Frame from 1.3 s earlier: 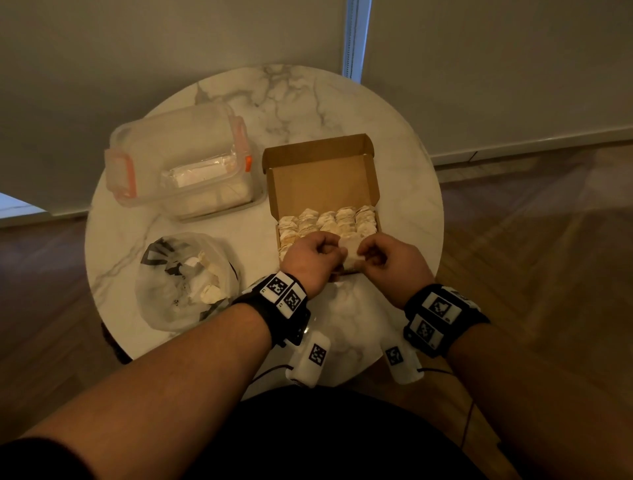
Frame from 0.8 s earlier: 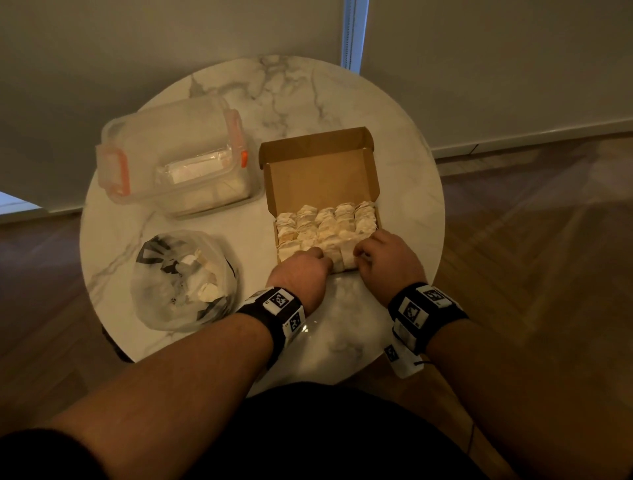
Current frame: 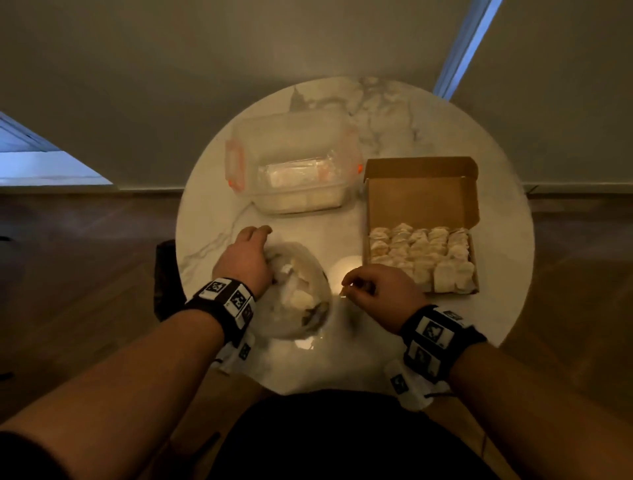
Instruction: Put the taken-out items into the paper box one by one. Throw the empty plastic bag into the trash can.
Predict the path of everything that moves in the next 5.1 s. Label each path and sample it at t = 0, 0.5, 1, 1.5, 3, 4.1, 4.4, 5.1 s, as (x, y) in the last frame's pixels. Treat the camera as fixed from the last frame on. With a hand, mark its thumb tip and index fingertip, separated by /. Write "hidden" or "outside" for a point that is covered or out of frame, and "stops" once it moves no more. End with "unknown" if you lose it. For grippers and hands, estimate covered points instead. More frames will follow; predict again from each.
translucent plastic bag with black print: (291, 291) (279, 310) (292, 305) (290, 299) (295, 281) stops
white tea bag with yellow tag: hidden hidden hidden hidden (382, 247) (352, 273) (368, 273) (383, 258)
left hand: (268, 267)/(268, 231) (270, 267)/(237, 297) (282, 291)/(276, 297) (276, 287)/(286, 284) (404, 264)/(415, 244) (346, 263)/(355, 255) (366, 268)/(373, 253) (381, 252)/(396, 251)
right hand: (344, 288)/(343, 286) (314, 277)/(311, 271) (287, 322)/(314, 275) (287, 311)/(297, 288) (418, 285)/(458, 195) (431, 272)/(430, 271) (424, 289)/(417, 288) (440, 251)/(444, 251)

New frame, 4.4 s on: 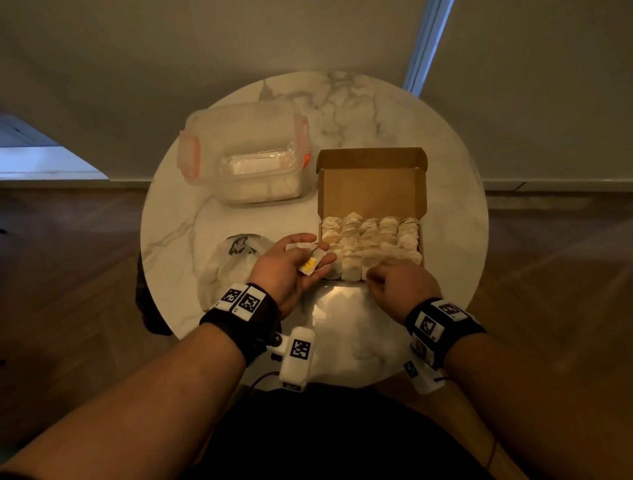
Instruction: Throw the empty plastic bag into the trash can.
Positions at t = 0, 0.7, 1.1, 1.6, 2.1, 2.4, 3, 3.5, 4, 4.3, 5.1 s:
translucent plastic bag with black print: (229, 267) (229, 267) (229, 267) (229, 267) (229, 267) (229, 267) (229, 267) (240, 267) (221, 282) (170, 281) (90, 288)
white tea bag with yellow tag: (311, 259) (324, 244) (311, 262) (310, 262) (318, 260) (330, 257) (331, 258) (337, 257) stops
left hand: (307, 254)/(316, 240) (319, 238)/(337, 237) (310, 269)/(312, 257) (305, 265)/(304, 261) (313, 264)/(310, 259) (330, 256)/(322, 254) (322, 271)/(316, 268) (241, 218)/(242, 215) (203, 274)/(215, 282) (169, 255)/(179, 263) (81, 282)/(76, 273)
right hand: (369, 277)/(365, 276) (369, 236)/(372, 236) (356, 260)/(363, 264) (350, 264)/(351, 260) (347, 267)/(347, 267) (337, 271)/(332, 266) (335, 272)/(332, 272) (318, 280)/(319, 281) (245, 276)/(251, 269) (205, 272)/(208, 266) (108, 282)/(112, 282)

